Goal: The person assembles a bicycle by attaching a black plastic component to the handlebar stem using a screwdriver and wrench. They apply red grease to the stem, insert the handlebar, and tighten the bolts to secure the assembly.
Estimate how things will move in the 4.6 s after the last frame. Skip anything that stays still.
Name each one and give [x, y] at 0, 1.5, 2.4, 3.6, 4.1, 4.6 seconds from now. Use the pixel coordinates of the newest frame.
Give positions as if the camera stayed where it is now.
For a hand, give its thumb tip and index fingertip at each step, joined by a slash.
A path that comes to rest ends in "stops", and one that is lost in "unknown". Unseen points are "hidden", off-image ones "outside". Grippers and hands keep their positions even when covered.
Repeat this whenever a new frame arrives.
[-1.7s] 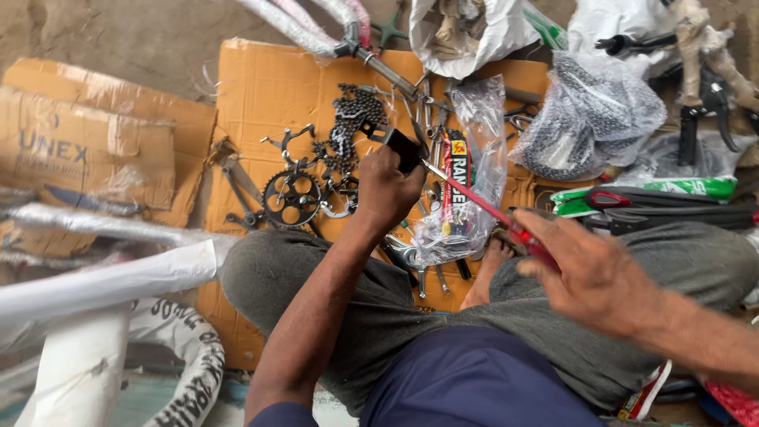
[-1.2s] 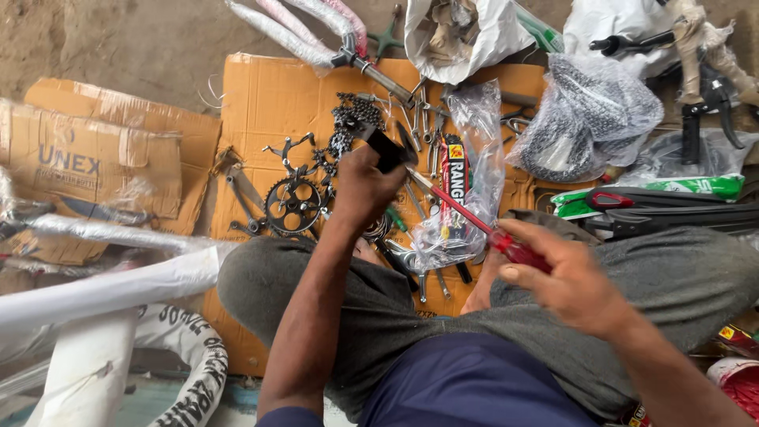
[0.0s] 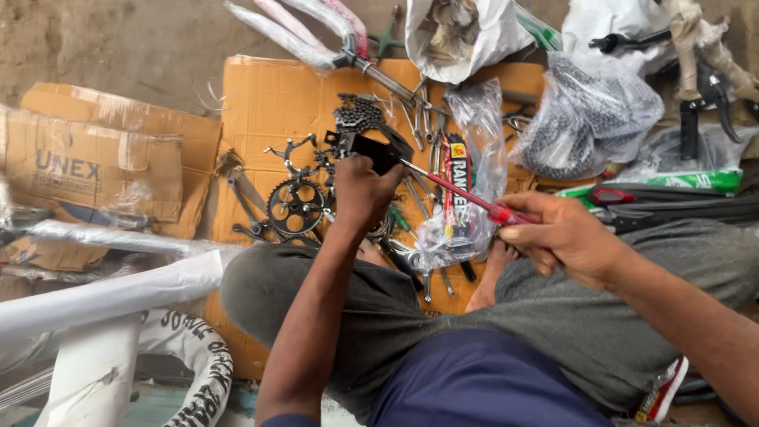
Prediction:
red-handled screwdriver: [480, 204] [461, 229] [461, 259] stops
black plastic component with bracket: [372, 151] [358, 160] [733, 129] hidden hidden hidden
left hand: [403, 164]/[388, 173] [391, 174]/[384, 166] [725, 95]/[681, 107] [598, 159]/[583, 154] [537, 142]/[531, 145] [565, 89]/[540, 44]
right hand: [501, 229]/[491, 196] [500, 230]/[474, 237] [713, 191]/outside unknown

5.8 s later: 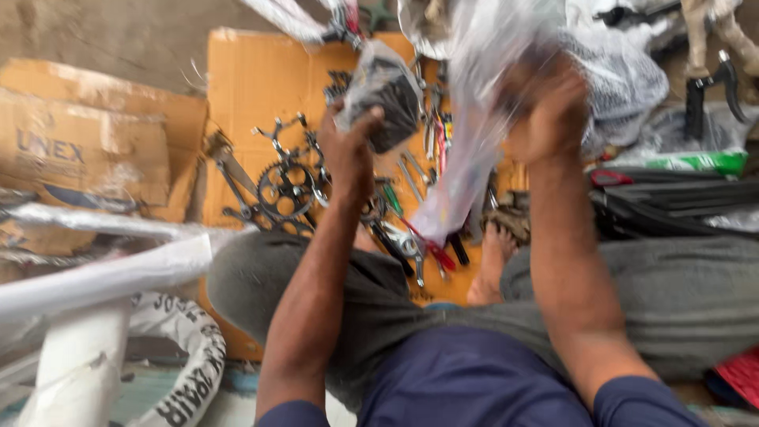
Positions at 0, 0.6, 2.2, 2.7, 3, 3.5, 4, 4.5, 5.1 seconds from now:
red-handled screwdriver: [427, 243] [427, 243] [427, 243] [428, 254] [453, 194] [443, 197] [426, 206] [453, 273] [453, 273]
small dark bicycle part: [382, 97] [366, 112] [361, 128] [359, 120] [353, 109] [380, 123] [410, 156] [416, 156] [486, 222]
small clear plastic packaging bag: [379, 89] [363, 109] [420, 122] [413, 125] [415, 119] [432, 127] [442, 147] [449, 155] [504, 260]
left hand: [375, 118]/[359, 102] [360, 121]/[346, 107] [360, 129]/[350, 127] [360, 129]/[349, 122] [358, 131]/[342, 120] [381, 144]/[371, 112] [412, 173]/[405, 141] [404, 171]/[416, 141] [482, 238]/[494, 209]
right hand: [517, 77]/[525, 61] [417, 179]/[405, 167] [445, 219]/[438, 205] [433, 261]/[444, 251] [483, 213]/[475, 191] [467, 211]/[463, 191] [422, 173]/[423, 171] [468, 192]/[469, 184] [517, 151]/[525, 151]

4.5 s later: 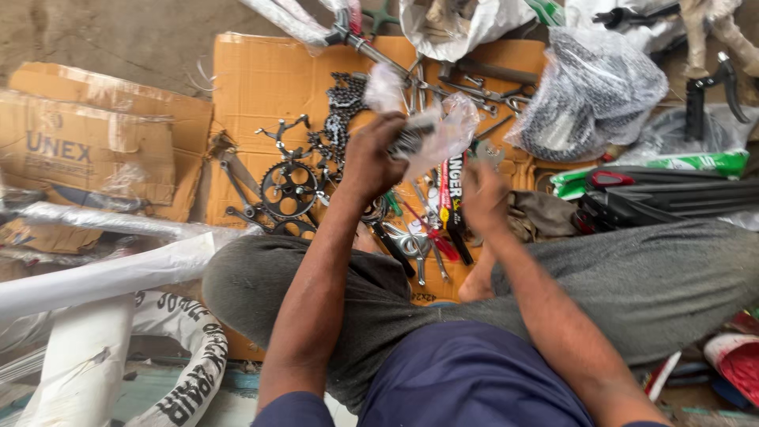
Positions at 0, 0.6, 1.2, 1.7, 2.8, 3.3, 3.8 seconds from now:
small dark bicycle part: [409, 138] [478, 202] [481, 160] [453, 137] hidden hidden hidden
small clear plastic packaging bag: [441, 133] [495, 235] [481, 215] [529, 173] [657, 116] [697, 114] outside
left hand: [398, 153]/[409, 123] [474, 217]/[486, 188] [461, 170]/[483, 139] [465, 147]/[462, 124] [484, 177]/[482, 153] [480, 180]/[476, 156] [475, 172]/[470, 151]
right hand: [462, 176]/[463, 169] [511, 137]/[518, 136] [487, 200]/[461, 171] [526, 157]/[521, 150] [626, 107]/[656, 78] [739, 92]/[752, 86] [655, 33]/[668, 20]

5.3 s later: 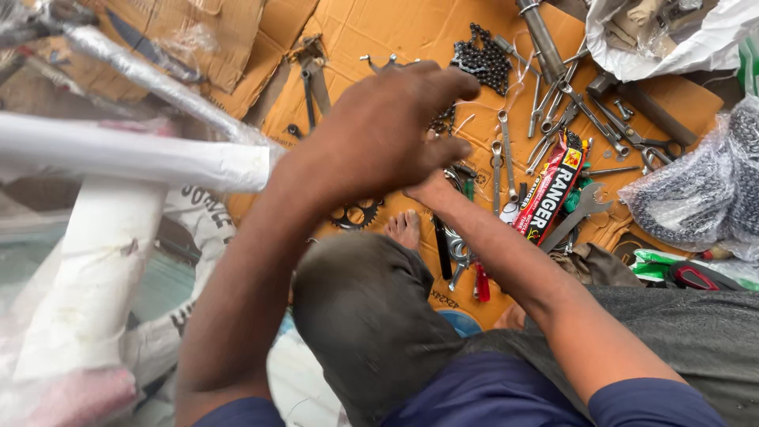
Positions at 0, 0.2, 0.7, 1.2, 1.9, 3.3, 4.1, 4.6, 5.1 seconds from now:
black chainring with crank arm: [367, 151] [367, 151] [373, 136] [378, 123] [334, 148] [342, 265] [330, 282] hidden hidden
second black chainring with crank arm: [356, 210] [356, 210] [356, 210] [356, 210] [356, 210] [314, 255] [304, 272] hidden hidden
black and silver brake caliper: [385, 63] [385, 63] [399, 73] [385, 61] [305, 238] [261, 261] [261, 261] hidden hidden
left hand: [444, 145]/[447, 89] [403, 108]/[389, 69] [400, 93]/[388, 86] [381, 75]/[377, 58] [305, 232]/[296, 217] [347, 239]/[342, 239] [456, 245]/[458, 228] [470, 178]/[465, 173] [710, 157]/[747, 135]
right hand: [399, 170]/[385, 142] [409, 172]/[394, 147] [413, 157]/[410, 154] [380, 169]/[370, 163] [357, 243]/[345, 234] [435, 213]/[426, 186] [473, 239]/[473, 234] [611, 178]/[609, 155] [755, 166]/outside

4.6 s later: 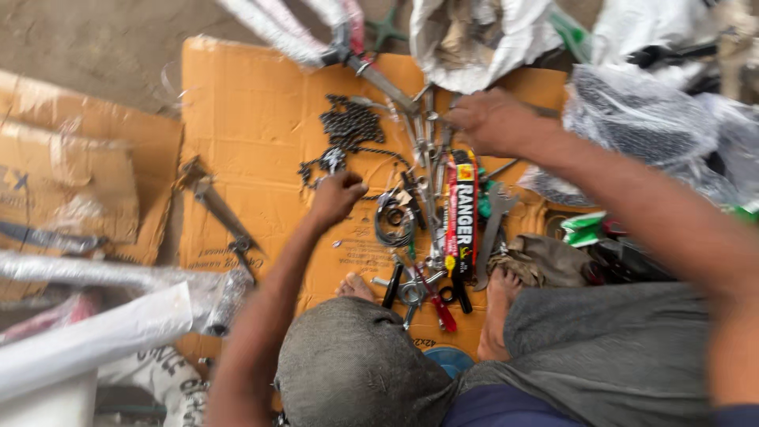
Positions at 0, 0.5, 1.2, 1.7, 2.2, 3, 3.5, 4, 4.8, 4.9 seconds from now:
tub of red grease: hidden [724, 292] [724, 292] [700, 366] [720, 96] [470, 111] stops
grey bicycle fork with wrapped legs: [338, 47] [338, 47] [338, 47] [338, 47] [338, 47] [311, 36] [306, 37] stops
left hand: [362, 189]/[358, 187] [503, 94]/[518, 67] [669, 227]/[700, 202] [600, 74]/[595, 53] [309, 32]/[313, 51] [363, 72]/[365, 77] stops
right hand: [463, 139]/[454, 122] [528, 88]/[551, 51] [661, 292]/[638, 282] [693, 330]/[678, 325] [679, 182]/[675, 177] [498, 183]/[482, 159] [515, 181]/[494, 152] [513, 176]/[491, 158] [523, 144]/[501, 117] [519, 140]/[495, 116]

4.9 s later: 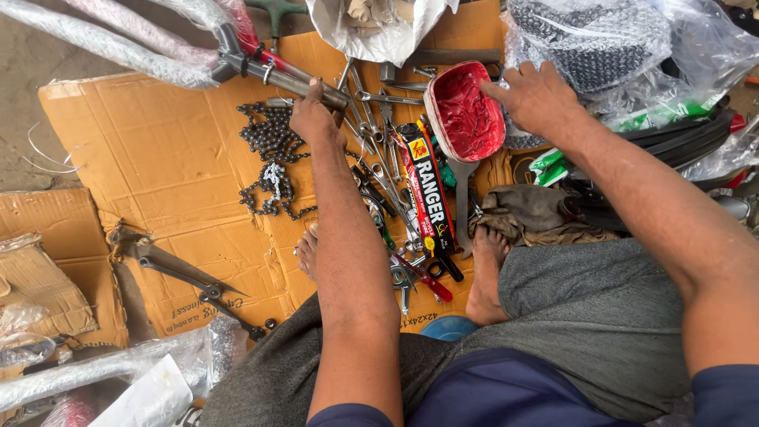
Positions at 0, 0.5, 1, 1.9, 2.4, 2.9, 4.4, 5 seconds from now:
grey bicycle fork with wrapped legs: [230, 57] [216, 46] [203, 48] [223, 52] [210, 56] [214, 63] [213, 53] [220, 54]
left hand: [315, 82]/[319, 85] [298, 61]/[312, 73] [283, 62]/[301, 80] [302, 78]/[316, 93] [270, 72]/[302, 86] [272, 76]/[300, 98] [291, 72]/[299, 93] [295, 69]/[307, 86]
right hand: [521, 109]/[486, 87] [454, 149]/[423, 114] [370, 106]/[330, 95] [366, 143]/[344, 100] [391, 100]/[361, 97] [352, 103]/[304, 93] [505, 166]/[486, 123] [522, 84]/[484, 63]

